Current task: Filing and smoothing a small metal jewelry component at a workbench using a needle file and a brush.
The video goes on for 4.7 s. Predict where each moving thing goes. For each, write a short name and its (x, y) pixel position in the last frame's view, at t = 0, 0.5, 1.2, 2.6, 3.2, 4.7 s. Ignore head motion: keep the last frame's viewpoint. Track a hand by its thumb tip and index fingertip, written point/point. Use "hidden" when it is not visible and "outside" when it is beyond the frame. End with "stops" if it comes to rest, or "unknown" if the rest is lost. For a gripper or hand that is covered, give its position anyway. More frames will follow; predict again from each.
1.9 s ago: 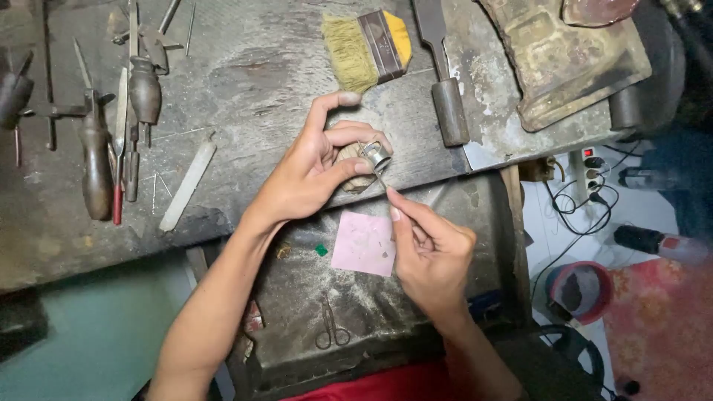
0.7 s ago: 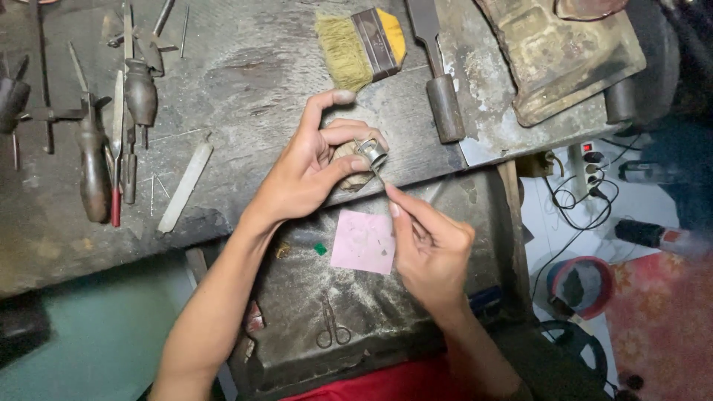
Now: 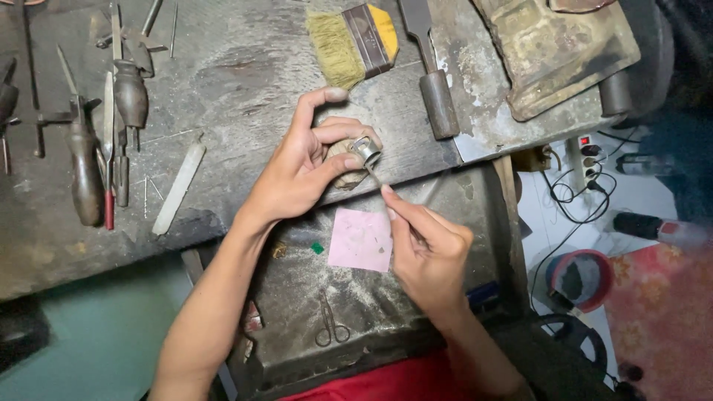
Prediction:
left hand: (361, 160)/(346, 102) (361, 159)/(348, 101) (359, 157)/(347, 100) (362, 162)/(361, 105) (363, 160)/(373, 125) (360, 160)/(350, 108)
right hand: (397, 211)/(385, 191) (389, 198)/(379, 180) (390, 199)/(381, 179) (391, 198)/(381, 179) (394, 195)/(388, 182) (401, 195)/(390, 184)

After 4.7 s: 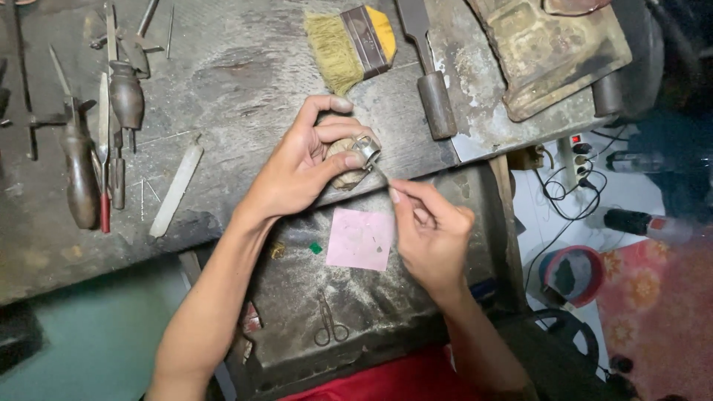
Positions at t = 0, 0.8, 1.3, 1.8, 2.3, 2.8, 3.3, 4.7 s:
left hand: (360, 160)/(349, 108) (360, 161)/(348, 112) (359, 160)/(346, 112) (360, 160)/(342, 115) (361, 162)/(341, 121) stops
right hand: (400, 194)/(390, 184) (395, 184)/(386, 173) (391, 182)/(382, 172) (411, 205)/(400, 195) (398, 178)/(388, 169) (390, 177)/(381, 167) (403, 205)/(396, 193) (397, 174)/(384, 168)

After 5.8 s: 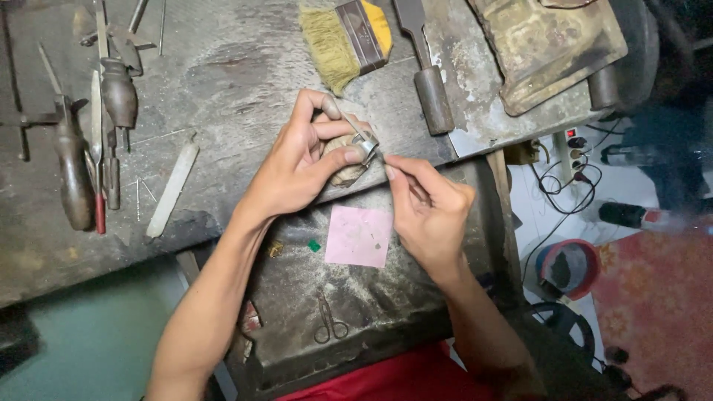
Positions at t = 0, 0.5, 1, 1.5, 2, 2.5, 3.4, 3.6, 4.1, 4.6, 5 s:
thin metal needle file: (378, 155) (383, 174) (378, 157) (376, 162) (382, 174) (375, 156) (380, 176) (374, 158) (377, 174) (379, 172) (382, 168)
right hand: (395, 169)/(383, 166) (402, 191)/(394, 181) (395, 172)/(384, 163) (391, 179)/(383, 165) (400, 193)/(391, 181) (390, 168)/(381, 158) (396, 196)/(388, 184) (389, 168)/(379, 160) (392, 189)/(385, 174) (395, 188)/(387, 176) (399, 183)/(391, 171)

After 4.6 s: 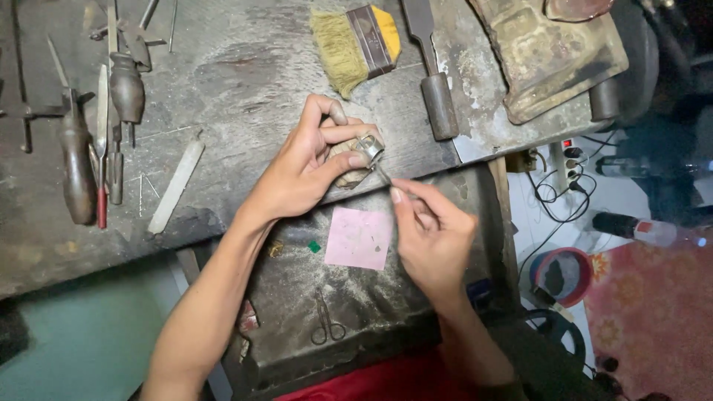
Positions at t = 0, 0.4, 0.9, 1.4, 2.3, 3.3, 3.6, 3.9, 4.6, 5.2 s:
silver ring: (370, 148) (371, 148) (370, 150) (343, 130) (331, 151) (348, 134) (351, 132) (350, 134) (353, 131) (358, 129)
thin metal needle file: (384, 175) (387, 171) (381, 157) (424, 184) (359, 151) (395, 109) stops
left hand: (364, 158)/(345, 128) (367, 158)/(346, 129) (369, 158)/(346, 128) (321, 105)/(347, 101) (312, 101)/(350, 138) (335, 119)/(360, 107) (327, 112)/(354, 105) (327, 112)/(356, 106) (331, 115)/(354, 102) (314, 118)/(318, 89)
right hand: (399, 192)/(392, 179) (403, 187)/(396, 175) (396, 175)/(389, 166) (437, 185)/(425, 179) (330, 160)/(334, 139) (357, 131)/(361, 117) (358, 148)/(363, 109) (355, 151)/(362, 105) (351, 149)/(360, 108) (357, 142)/(365, 113)

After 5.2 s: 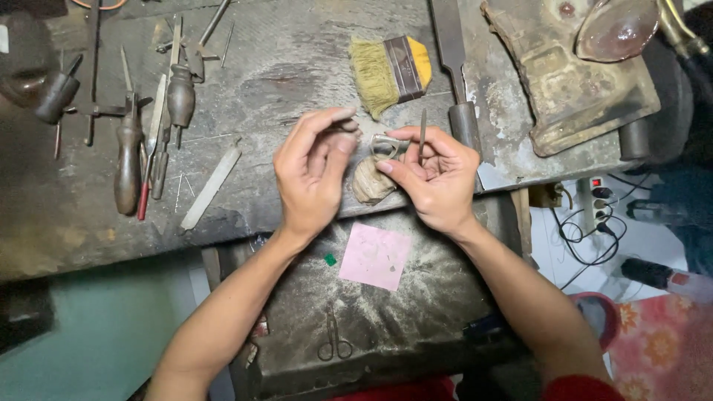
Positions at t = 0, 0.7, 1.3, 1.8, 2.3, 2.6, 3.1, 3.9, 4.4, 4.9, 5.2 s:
silver ring: (385, 147) (388, 155) (385, 141) (396, 165) stops
thin metal needle file: (422, 136) (414, 155) (445, 152) (415, 200) (411, 201) (398, 184) (394, 182) (396, 190) (400, 197) (402, 187) (403, 202)
left hand: (346, 134)/(352, 107) (364, 143)/(371, 121) (385, 148)/(387, 111) (389, 166)/(409, 146) (390, 170)/(399, 133) (387, 172)/(389, 122) stops
right hand: (384, 160)/(393, 133) (378, 163)/(393, 128) (442, 171)/(431, 149) (434, 232)/(426, 210) (430, 229)/(423, 219) (412, 206)/(401, 194) (410, 210)/(398, 191) (406, 220)/(402, 198) (417, 232)/(411, 212) (412, 212)/(406, 196) (417, 237)/(410, 217)

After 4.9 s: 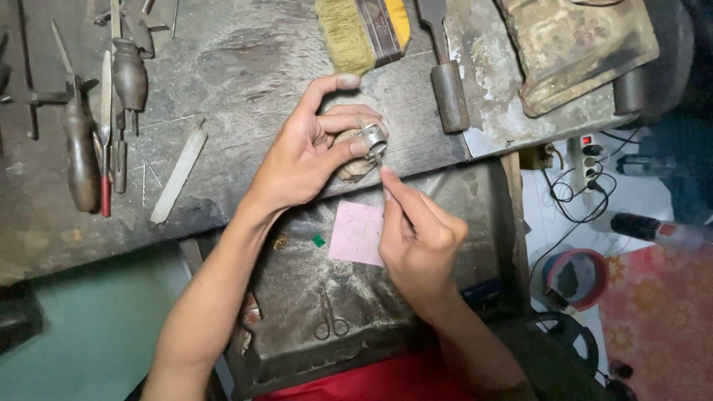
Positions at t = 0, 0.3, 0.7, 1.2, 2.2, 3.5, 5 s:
thin metal needle file: (380, 163) (382, 179) (381, 175) (378, 161) (380, 175) (381, 181) (386, 164)
right hand: (393, 189)/(384, 172) (399, 215)/(390, 194) (404, 216)/(392, 193) (394, 189)/(382, 170) (399, 217)/(391, 193) (397, 224)/(393, 201) (402, 188)/(395, 173)

